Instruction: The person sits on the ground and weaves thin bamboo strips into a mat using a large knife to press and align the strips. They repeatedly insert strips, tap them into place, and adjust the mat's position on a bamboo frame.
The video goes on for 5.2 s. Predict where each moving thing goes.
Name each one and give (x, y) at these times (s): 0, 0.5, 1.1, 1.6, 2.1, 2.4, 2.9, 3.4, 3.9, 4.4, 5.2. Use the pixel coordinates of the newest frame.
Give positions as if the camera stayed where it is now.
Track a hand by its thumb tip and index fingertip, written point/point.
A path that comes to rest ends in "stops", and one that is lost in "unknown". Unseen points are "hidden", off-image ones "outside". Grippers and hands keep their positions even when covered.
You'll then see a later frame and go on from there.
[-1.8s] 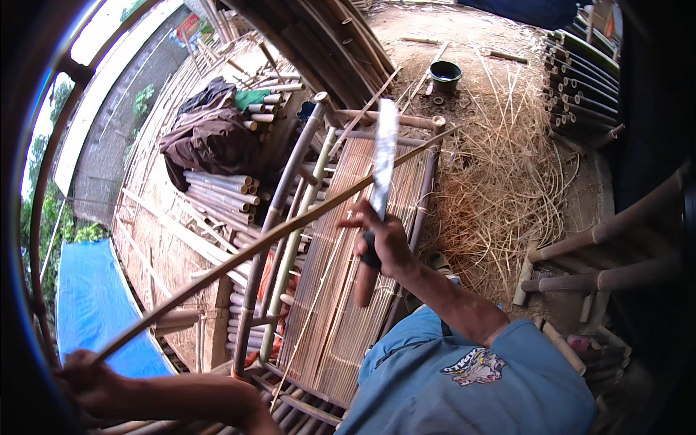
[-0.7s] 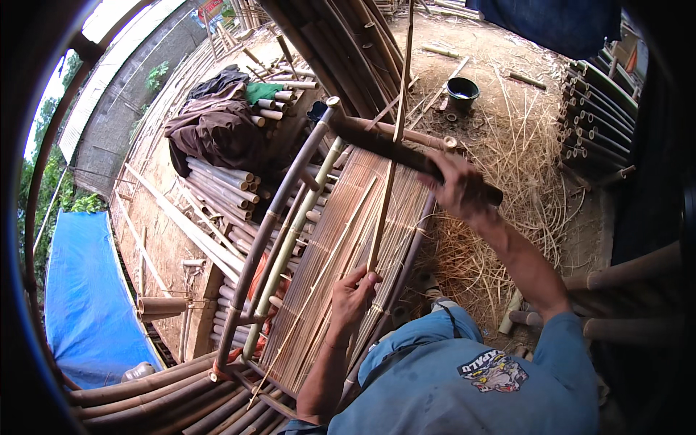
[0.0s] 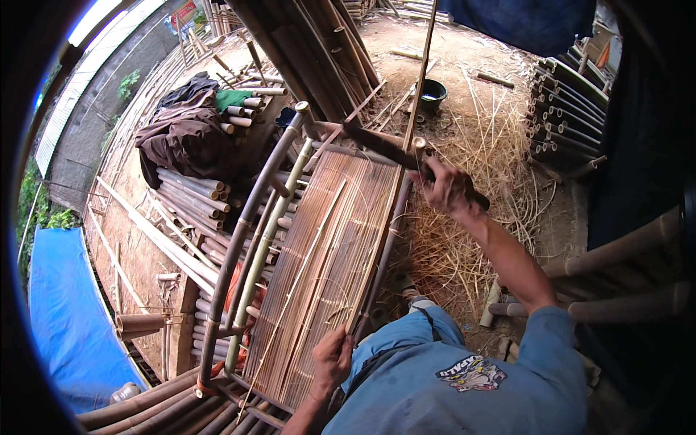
large knife: (411, 162) (415, 154) (388, 176) (440, 112) (477, 114) (438, 120) (439, 85) (350, 259) (403, 127) (411, 137) (355, 261)
long dark-skinned bamboo strip: (405, 158) (406, 164) (387, 162) (424, 157) (441, 174) (401, 186) (390, 189) (350, 170) (387, 166) (390, 161) (369, 177)
left hand: (349, 341)/(348, 331) (343, 338)/(348, 327) (349, 307)/(355, 294) (345, 358)/(351, 347) (324, 374)/(336, 367) (355, 318)/(372, 311) (339, 353)/(354, 347) (342, 282)/(349, 284) (349, 330)/(352, 321) (324, 351)/(329, 346) (349, 292)/(355, 277)
right hand: (412, 177)/(427, 178) (425, 171)/(438, 176) (388, 202)/(410, 196) (443, 133)/(455, 139) (456, 111)/(449, 121) (412, 127)/(407, 137) (412, 84)/(421, 98) (356, 259)/(377, 241) (406, 145)/(423, 153) (423, 145)/(435, 141) (366, 260)/(384, 243)

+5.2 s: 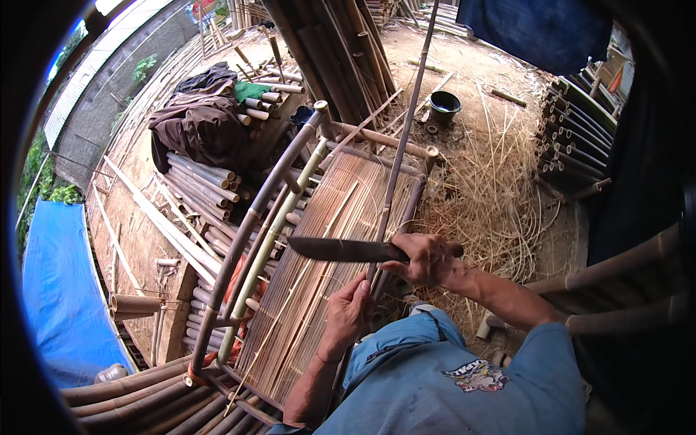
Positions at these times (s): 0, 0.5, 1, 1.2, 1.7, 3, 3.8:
large knife: (375, 252) (392, 226) (473, 103) (450, 101) (432, 118) (554, 112) (433, 233)
long dark-skinned bamboo strip: (395, 174) (408, 173) (439, 171) (427, 174) (417, 172) (431, 217) (386, 207)
left hand: (366, 283)/(372, 270) (371, 299)/(374, 285) (347, 365)/(357, 358) (328, 340)/(366, 341) (395, 233)/(404, 226) (332, 366)/(340, 361) (368, 258)/(363, 252)
right hand: (388, 252)/(404, 239) (404, 226)/(420, 218) (478, 124)/(486, 124) (464, 134)/(473, 126) (431, 157)/(444, 148) (546, 95)/(549, 112) (428, 247)/(446, 233)

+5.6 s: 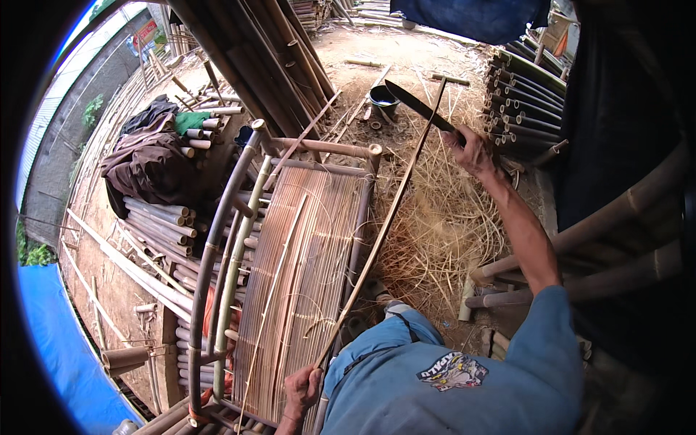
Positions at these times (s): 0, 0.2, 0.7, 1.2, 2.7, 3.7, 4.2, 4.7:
large knife: (442, 123) (419, 159) (437, 156) (384, 162) (400, 159) (393, 191) (433, 136) (358, 220)
long dark-skinned bamboo strip: (384, 231) (382, 227) (370, 219) (365, 231) (333, 237) (374, 235) (372, 262) (343, 240)
left hand: (318, 369)/(319, 370) (308, 369)/(310, 373) (325, 335)/(342, 347) (350, 295)/(364, 287) (317, 322)/(328, 320) (322, 359)/(332, 354) (328, 353)/(338, 354) (338, 283)/(346, 288)
right hand: (445, 139)/(454, 143) (431, 154)/(442, 155) (425, 158)/(422, 167) (373, 172)/(377, 187) (411, 174)/(417, 183) (412, 177)/(422, 179) (420, 132)/(417, 149) (362, 227)/(381, 223)

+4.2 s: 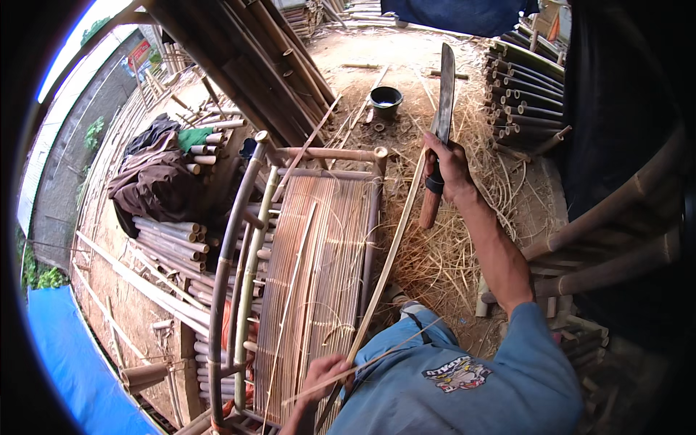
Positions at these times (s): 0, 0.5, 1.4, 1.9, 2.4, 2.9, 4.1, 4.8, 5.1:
large knife: (440, 136) (372, 225) (392, 163) (379, 186) (345, 239) (242, 280) (271, 228) (284, 311) (267, 316)
long dark-skinned bamboo strip: (388, 266) (358, 246) (380, 236) (365, 236) (108, 393) (197, 336) (221, 316) (265, 349) (254, 350)
left hand: (349, 358)/(359, 359) (356, 289)/(364, 293) (371, 306)/(383, 314) (356, 321)/(356, 323) unknown
right hand: (428, 133)/(426, 150) (377, 233)/(395, 226) (403, 171)/(408, 177) (384, 180)/(395, 189) (331, 246)/(344, 247) (230, 273)/(240, 290) (259, 228)/(268, 229) (290, 308)/(278, 307) (269, 311)/(259, 316)

